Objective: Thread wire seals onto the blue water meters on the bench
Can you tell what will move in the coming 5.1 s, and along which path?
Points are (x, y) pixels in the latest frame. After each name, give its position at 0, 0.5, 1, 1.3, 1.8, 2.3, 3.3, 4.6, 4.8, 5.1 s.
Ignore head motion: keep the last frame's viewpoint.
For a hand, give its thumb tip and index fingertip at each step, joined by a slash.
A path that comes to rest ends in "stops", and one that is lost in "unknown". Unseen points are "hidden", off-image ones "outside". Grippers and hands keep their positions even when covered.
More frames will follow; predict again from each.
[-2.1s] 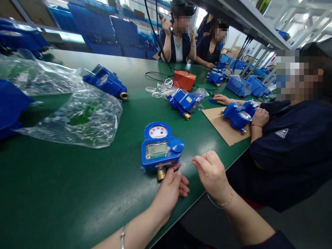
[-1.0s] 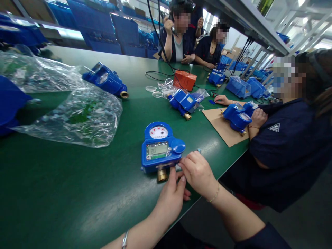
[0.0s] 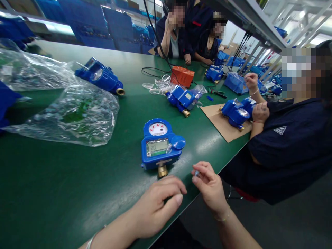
wire seal with plastic lock: (197, 173) (192, 177) (191, 180) (189, 181) (188, 182) (185, 185) (181, 184) (186, 182) (183, 187) (180, 186)
left hand: (182, 198)/(182, 211) (179, 184)/(180, 187) (180, 184)/(178, 192) (177, 185)/(176, 193) (178, 185)/(177, 194) (184, 184)/(179, 175) (180, 183)/(186, 186) (179, 182)/(181, 180) (181, 181)/(178, 202) (179, 178)/(179, 194)
right hand: (193, 180)/(194, 169) (192, 184)/(196, 168) (189, 189)/(195, 173) (187, 191)/(193, 174) (186, 193)/(191, 176) (183, 194)/(185, 175) (184, 188)/(179, 192) (187, 181)/(188, 193) (187, 189)/(186, 197) (182, 191)/(182, 198)

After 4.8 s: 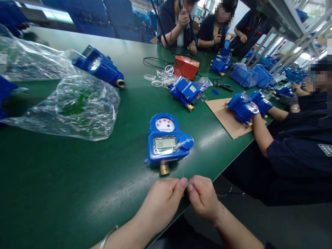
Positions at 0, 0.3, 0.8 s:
blue water meter: (167, 142) (169, 144) (169, 152)
wire seal with plastic lock: (187, 185) (184, 184) (175, 187)
left hand: (185, 179)/(182, 200) (183, 176)/(182, 192) (176, 176)/(175, 193)
right hand: (191, 187)/(190, 195) (186, 189)/(186, 196) (186, 180)/(189, 172)

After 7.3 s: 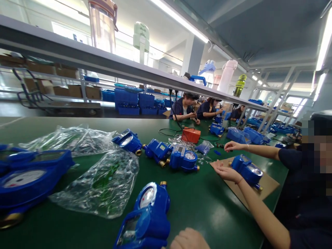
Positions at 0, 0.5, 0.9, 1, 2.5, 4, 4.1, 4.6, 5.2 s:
blue water meter: hidden (149, 222) (154, 222) (154, 222) (154, 222) (154, 225) (153, 225) (154, 219) (158, 216)

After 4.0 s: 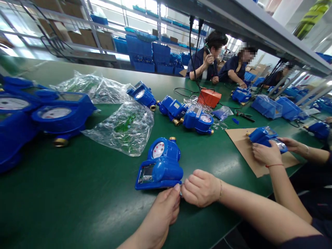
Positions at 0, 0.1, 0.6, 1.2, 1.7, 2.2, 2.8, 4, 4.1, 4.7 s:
blue water meter: (161, 167) (160, 166) (161, 162) (165, 161) (184, 162) (180, 159) (181, 148) stops
wire seal with plastic lock: (181, 192) (181, 191) (181, 187) hidden hidden hidden (202, 139) stops
wire seal with plastic lock: hidden hidden hidden hidden hidden hidden (155, 229) (220, 169) (218, 166) (208, 151)
left hand: (181, 185)/(176, 200) (181, 185)/(176, 200) (179, 182)/(179, 195) (135, 176)/(143, 163) (154, 190)/(160, 177) (124, 120)/(123, 125) (162, 231)/outside (188, 171)/(189, 168) (187, 171)/(188, 168) (186, 171)/(187, 164)
right hand: (185, 196)/(184, 191) (185, 196)/(185, 191) (180, 184)/(182, 196) (172, 196)/(181, 167) (198, 166)/(195, 154) (195, 161)/(194, 146) (163, 227)/(153, 222) (220, 157)/(216, 156) (218, 154)/(215, 154) (211, 150)/(209, 151)

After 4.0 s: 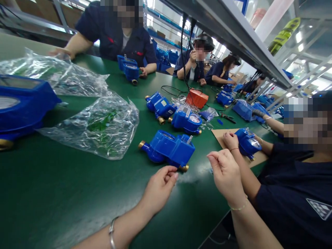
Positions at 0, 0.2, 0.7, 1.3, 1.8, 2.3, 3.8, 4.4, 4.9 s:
wire seal with plastic lock: (211, 169) (209, 167) (199, 152) (198, 152) (181, 170) (196, 178) (191, 180) stops
left hand: (178, 174)/(178, 171) (177, 174)/(178, 171) (176, 174)/(177, 167) (177, 174)/(178, 168) (175, 178)/(177, 183) (177, 204)/(172, 215) (179, 188)/(177, 194) stops
right hand: (211, 158)/(207, 157) (209, 155)/(206, 155) (202, 151)/(200, 152) (201, 151)/(199, 153) (193, 164)/(187, 157) (197, 180)/(195, 174) (195, 184)/(191, 175) (194, 185)/(190, 176) (194, 186)/(189, 178)

